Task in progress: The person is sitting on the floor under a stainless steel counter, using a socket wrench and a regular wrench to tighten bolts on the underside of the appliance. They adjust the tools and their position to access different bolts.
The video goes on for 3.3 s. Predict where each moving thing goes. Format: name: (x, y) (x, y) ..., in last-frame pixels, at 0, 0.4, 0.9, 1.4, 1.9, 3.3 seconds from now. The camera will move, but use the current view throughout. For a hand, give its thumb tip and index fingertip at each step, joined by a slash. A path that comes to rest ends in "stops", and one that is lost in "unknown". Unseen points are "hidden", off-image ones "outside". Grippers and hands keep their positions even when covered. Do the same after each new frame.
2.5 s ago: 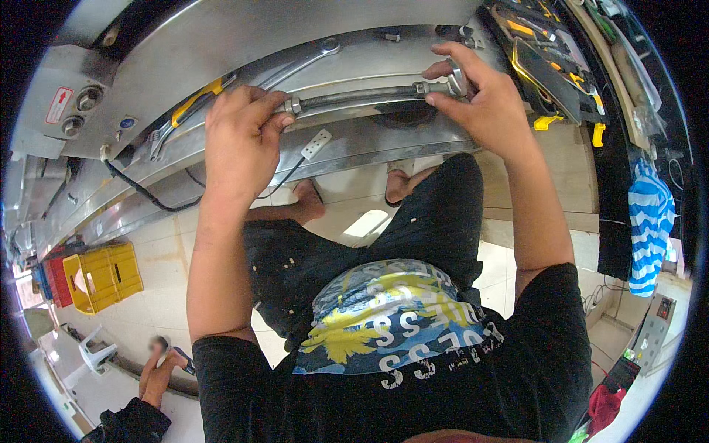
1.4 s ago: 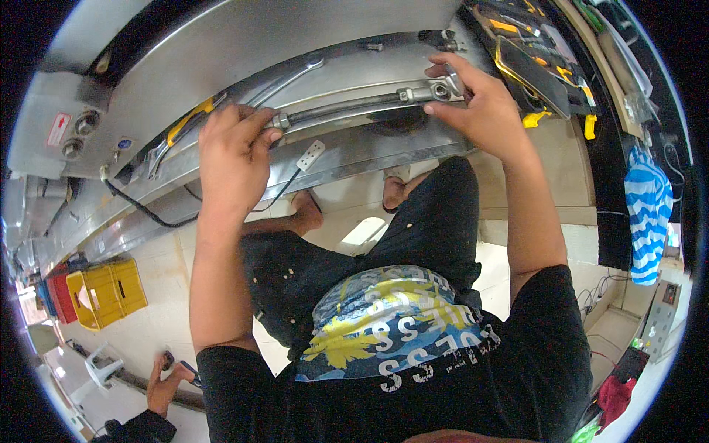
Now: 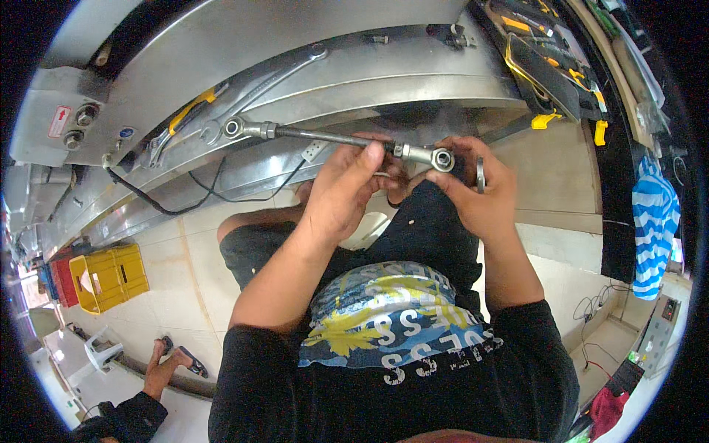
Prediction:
steel tie rod with eye ends: (332, 137) (332, 146) (325, 154) (328, 154) (294, 179) (362, 191)
silver combination wrench: (481, 177) (472, 181) (453, 196) (445, 211) (431, 217) (372, 256)
left hand: (375, 148)/(391, 143) (390, 148)/(391, 150) (389, 159)/(390, 179) (392, 178)/(391, 174) (363, 236)/(362, 203) (353, 260)/(355, 218)
right hand: (432, 176)/(446, 143) (437, 175)/(439, 145) (435, 177)/(421, 161) (439, 171)/(422, 156) (403, 227)/(395, 204) (374, 260)/(365, 244)

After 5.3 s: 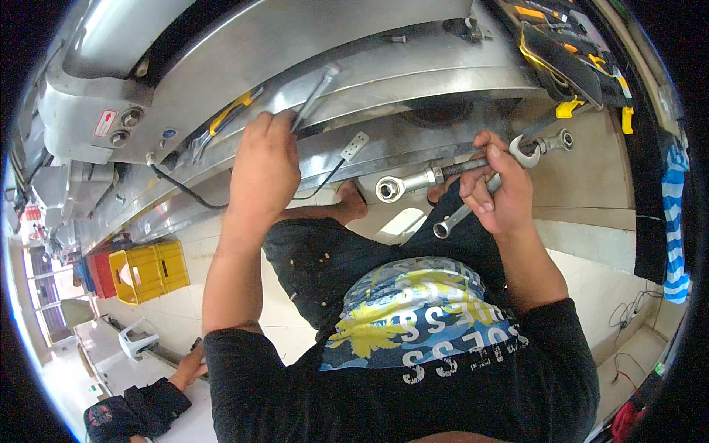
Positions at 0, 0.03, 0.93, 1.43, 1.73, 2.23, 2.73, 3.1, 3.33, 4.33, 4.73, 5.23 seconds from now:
steel tie rod with eye ends: (471, 165) (471, 166) (459, 174) (457, 188) (425, 177) (405, 178) (413, 185) (420, 184) (421, 183) (401, 180) (430, 185) (434, 189)
silver combination wrench: (485, 190) (485, 191) (472, 198) (472, 205) (446, 200) (427, 204) (427, 223) (427, 234) (430, 232) (466, 188) (456, 201) (440, 184)
silver combination wrench: (301, 114) (292, 114) (263, 202) (268, 182) (257, 211) (243, 193) (335, 136) (339, 129) (340, 124) (356, 119) (362, 116) (384, 123)
left hand: (291, 138)/(288, 117) (289, 141)/(285, 123) (317, 174)/(270, 172) (347, 182)/(323, 174) (304, 207)/(309, 173) (288, 183)/(300, 176) (362, 150)/(356, 157) (364, 140)/(360, 147) (366, 136)/(363, 145) (375, 127)/(366, 138) (382, 126)/(370, 139) (397, 142)/(382, 154)
right hand: (498, 148)/(474, 141) (498, 149)/(474, 141) (480, 161)/(456, 150) (476, 179)/(450, 156) (448, 161)/(426, 150) (424, 159)/(402, 154) (431, 172)/(417, 177) (424, 209)/(412, 204) (422, 211)/(414, 194) (472, 200)/(467, 188) (467, 212)/(463, 200) (460, 189)/(456, 181)

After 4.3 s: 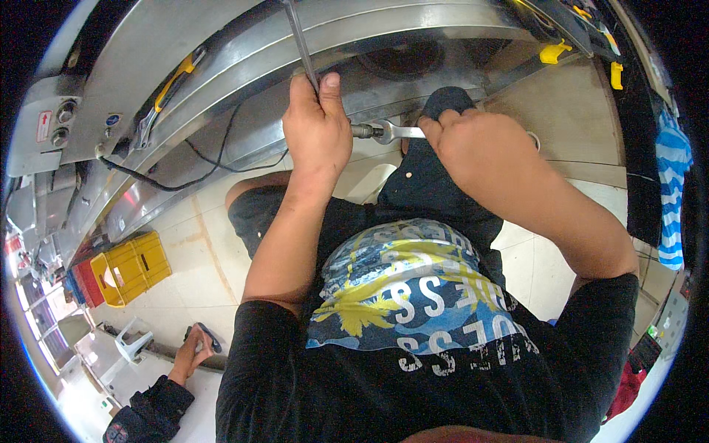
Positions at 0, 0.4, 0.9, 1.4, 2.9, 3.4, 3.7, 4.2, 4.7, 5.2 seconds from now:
steel tie rod with eye ends: (367, 131) (400, 134) (405, 138) (399, 137) (385, 100) (443, 137) (415, 174) (413, 176) (417, 178) (418, 175)
silver combination wrench: (443, 135) (432, 150) (412, 131) (414, 108) (412, 93) (425, 115) (434, 131) (420, 131) stops
silver combination wrench: (309, 69) (316, 65) (341, 69) (338, 83) (431, 140) (453, 118) (411, 70) (402, 81) (404, 87) (404, 88)
left hand: (332, 75)/(323, 90) (339, 72)/(328, 89) (357, 88)/(342, 104) (318, 99)/(348, 112) (407, 145)/(393, 136) (428, 148)/(434, 110) (409, 96)/(407, 81) (395, 99)/(389, 98) (395, 107)/(386, 103) (397, 107)/(388, 100)
right hand: (450, 147)/(443, 135) (446, 161)/(440, 148) (436, 135)/(430, 127) (428, 118)/(417, 109) (415, 113)/(417, 101) (486, 131)/(477, 125) (457, 136)/(459, 129) (437, 136)/(433, 126) (424, 141)/(429, 127) (427, 141)/(430, 126)

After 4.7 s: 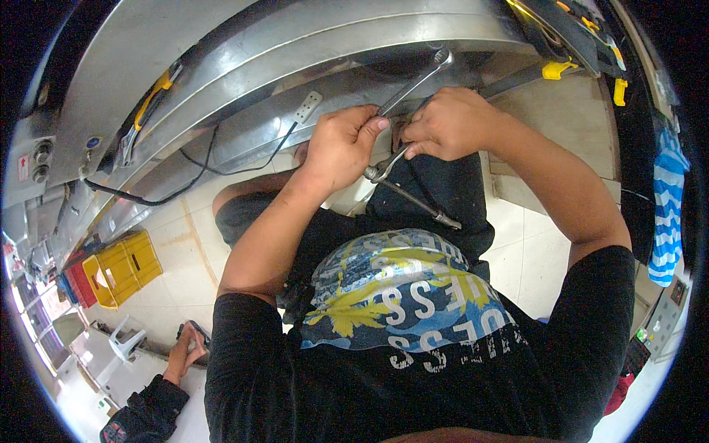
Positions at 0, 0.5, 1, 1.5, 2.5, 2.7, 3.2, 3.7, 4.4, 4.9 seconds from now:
steel tie rod with eye ends: (405, 195) (407, 192) (408, 196) (413, 197) (414, 195) (417, 193) (418, 188) (417, 187) (419, 191) (415, 197)
silver combination wrench: (405, 147) (409, 144) (448, 163) (446, 175) (440, 165) (438, 159) (429, 148) (426, 145) (416, 154) (432, 158)
silver combination wrench: (394, 99) (395, 100) (394, 99) (393, 95) (394, 103) (392, 108) (386, 108) (391, 109) (382, 129) (379, 129)
left hand: (385, 121)/(375, 115) (387, 121)/(378, 112) (389, 119)/(375, 106) (393, 109)/(377, 112) (395, 122)/(385, 114) (391, 126)/(383, 120) (385, 126)/(380, 125) (389, 124)/(381, 122) (377, 145)/(376, 143) (374, 149)/(369, 146)
right hand: (414, 156)/(419, 140) (417, 156)/(421, 139) (443, 179)/(452, 166) (441, 186)/(451, 176) (432, 179)/(447, 168) (428, 176)/(445, 163) (423, 162)/(443, 151) (416, 164)/(432, 152) (409, 170)/(426, 156) (429, 165)/(426, 155)

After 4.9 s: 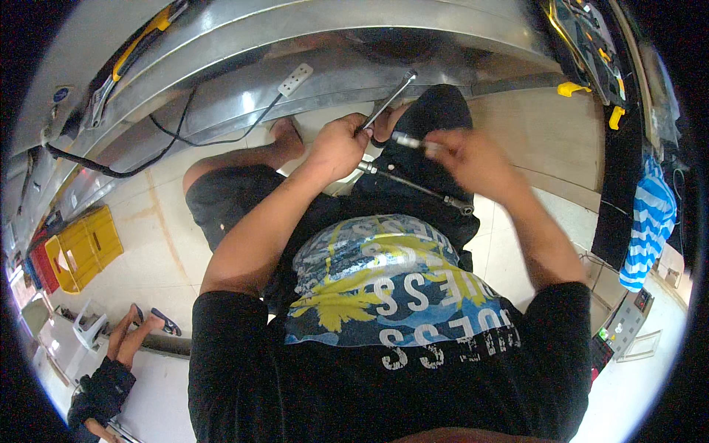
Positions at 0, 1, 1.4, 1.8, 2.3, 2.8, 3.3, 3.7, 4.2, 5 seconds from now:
steel tie rod with eye ends: (408, 184) (403, 167) (403, 169) (401, 172) (389, 175) (388, 175) (397, 179) (402, 183) (351, 159) (309, 172)
silver combination wrench: (434, 147) (409, 168) (409, 170) (410, 173) (402, 186) (399, 193) (414, 200) (419, 207) (383, 180) (353, 135)
silver combination wrench: (378, 111) (274, 134) (290, 160) (306, 126) (324, 130) (325, 132) (298, 134) (287, 140) (286, 119) (252, 136)
left hand: (371, 130)/(364, 127) (321, 146)/(312, 142) (336, 148)/(321, 144) (326, 146)/(314, 141) (348, 155)/(337, 154) (347, 160)/(334, 150) (330, 157)/(321, 150) (327, 166)/(319, 151) (335, 147)/(332, 127) (300, 148)/(293, 125)
right hand: (431, 154)/(428, 143) (399, 176)/(395, 167) (399, 177)/(395, 168) (401, 181)/(395, 169) (401, 186)/(389, 171) (404, 192)/(390, 170) (412, 198)/(395, 172) (419, 206)/(401, 173) (367, 181)/(366, 158) (359, 164)/(344, 133)

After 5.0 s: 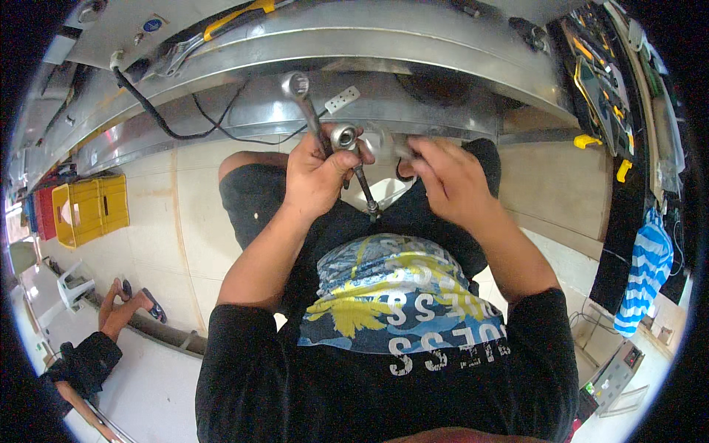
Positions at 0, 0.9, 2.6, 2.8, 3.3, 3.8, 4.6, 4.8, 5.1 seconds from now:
steel tie rod with eye ends: (361, 177) (346, 179) (339, 151) (337, 153) (336, 151) (328, 154) (331, 153) (335, 159) (342, 165)
silver combination wrench: (408, 153) (404, 157) (428, 184) (400, 151) (435, 193) (405, 140) (402, 138) (423, 120) (400, 96)
silver combination wrench: (318, 133) (308, 128) (323, 134) (321, 142) (321, 142) (314, 142) (317, 143) (323, 146) (331, 150)
left hand: (360, 154)/(354, 134) (334, 140)/(336, 128) (318, 121)/(350, 137) (319, 122)/(349, 138) (317, 122)/(346, 140) (313, 118)/(343, 139) (313, 124)/(342, 144) (318, 128)/(348, 151) (328, 135)/(356, 162)
right hand: (407, 180)/(402, 149) (385, 175)/(391, 138) (418, 200)/(415, 168) (409, 181)/(402, 144) (400, 169)/(396, 143) (399, 152)/(399, 135) (393, 151)/(392, 124) (378, 133)/(386, 98) (352, 125)/(362, 76)

